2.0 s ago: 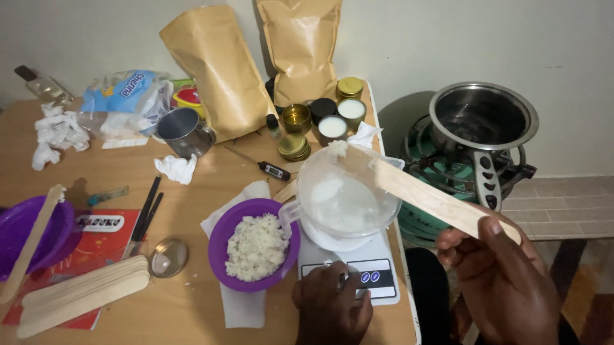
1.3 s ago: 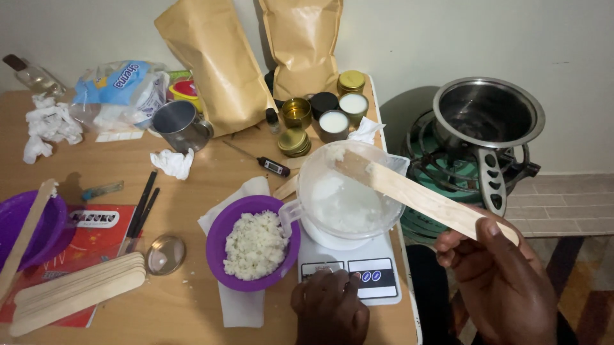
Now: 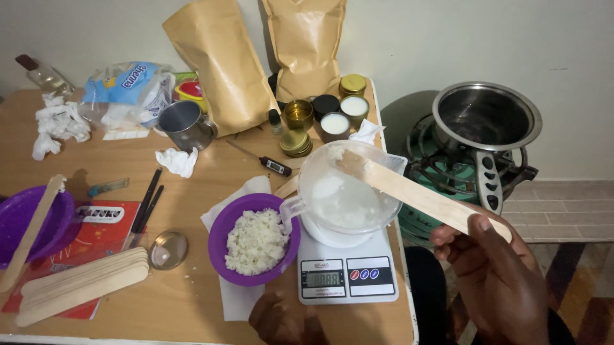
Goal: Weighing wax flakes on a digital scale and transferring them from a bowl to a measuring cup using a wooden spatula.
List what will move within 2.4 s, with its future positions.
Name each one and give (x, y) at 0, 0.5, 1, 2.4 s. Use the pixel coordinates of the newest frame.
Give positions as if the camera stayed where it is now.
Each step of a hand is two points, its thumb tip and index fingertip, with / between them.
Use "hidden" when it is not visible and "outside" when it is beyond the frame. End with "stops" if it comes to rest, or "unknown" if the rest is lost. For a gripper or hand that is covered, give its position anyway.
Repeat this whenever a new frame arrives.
wooden spatula: (423, 197) (429, 200) (428, 201) (417, 212)
right hand: (482, 219)/(454, 204) (487, 219)/(456, 205) (486, 220)/(458, 206) (479, 232)/(450, 216)

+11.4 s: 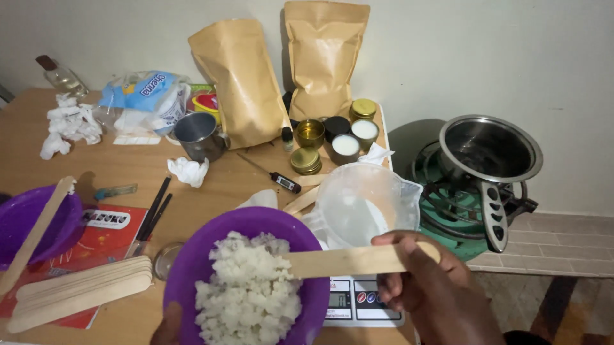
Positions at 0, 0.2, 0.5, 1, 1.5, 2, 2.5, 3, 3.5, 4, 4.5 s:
wooden spatula: (355, 261) (375, 230) (435, 180) (451, 196) (421, 214) (446, 183) (383, 180) (398, 162) (467, 155) (426, 208) (435, 181)
purple bowl of wax flakes: hidden (254, 263) (293, 198) (270, 182) (274, 174) (274, 175) (291, 183) (299, 173) (281, 180) (259, 183) (296, 186)
right hand: (404, 238)/(373, 244) (440, 211)/(403, 217) (473, 203)/(434, 205) (505, 198)/(471, 200) (472, 231)/(446, 218) (500, 184)/(473, 182) (452, 148)/(432, 152) (482, 137)/(459, 146) (562, 136)/(528, 150) (558, 183)/(524, 196) (556, 147)/(516, 166)

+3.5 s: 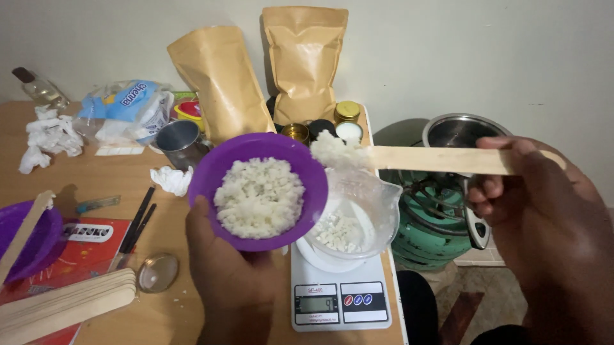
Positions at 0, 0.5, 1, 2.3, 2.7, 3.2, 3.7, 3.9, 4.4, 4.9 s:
wooden spatula: (441, 160) (404, 214) (409, 188) (457, 193) (463, 181) (364, 178) (366, 168) (388, 165) (464, 194) (450, 174)
purple bowl of wax flakes: (258, 191) (236, 195) (275, 196) (256, 186) (268, 185) (286, 195) (276, 182) (276, 182) (253, 183) (277, 188)
left hand: (210, 188)/(210, 169) (202, 197)/(200, 178) (227, 211)/(211, 191) (212, 183)/(213, 166) (262, 171)/(211, 149) (281, 241)/(219, 198) (261, 163)/(199, 139) (243, 168)/(220, 157) (199, 195)/(206, 174) (240, 168)/(203, 155)
right hand: (529, 140)/(499, 154) (528, 187)/(497, 199) (522, 152)/(486, 171) (537, 200)/(504, 199) (515, 189)/(480, 198) (415, 148)/(390, 160) (429, 155)/(408, 158) (465, 152)/(442, 154) (496, 207)/(450, 216) (479, 196)/(449, 195)

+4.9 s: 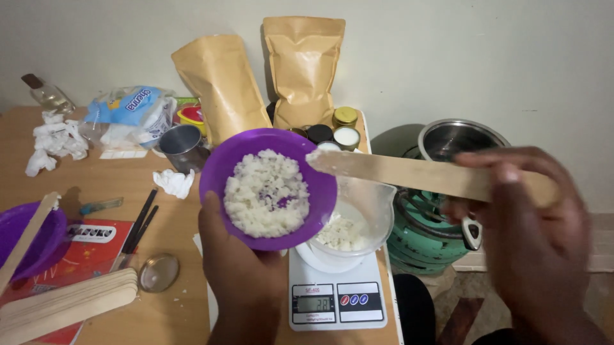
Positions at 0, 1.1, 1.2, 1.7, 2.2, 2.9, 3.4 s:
wooden spatula: (432, 175) (384, 180) (386, 179) (408, 169) (413, 203) (463, 191) (397, 215)
purple bowl of wax flakes: (269, 189) (279, 198) (281, 198) (271, 195) (254, 191) (256, 198) (313, 216)
left hand: (232, 169)/(199, 157) (281, 237)/(220, 199) (280, 236)/(219, 199) (261, 223)/(208, 196) (238, 179)/(212, 159) (278, 183)/(219, 143) (320, 203)/(248, 133)
right hand: (458, 196)/(432, 195) (452, 161)/(418, 165) (454, 160)/(422, 164) (479, 157)/(446, 157) (510, 195)/(478, 194) (497, 206)/(460, 211) (455, 183)/(418, 195)

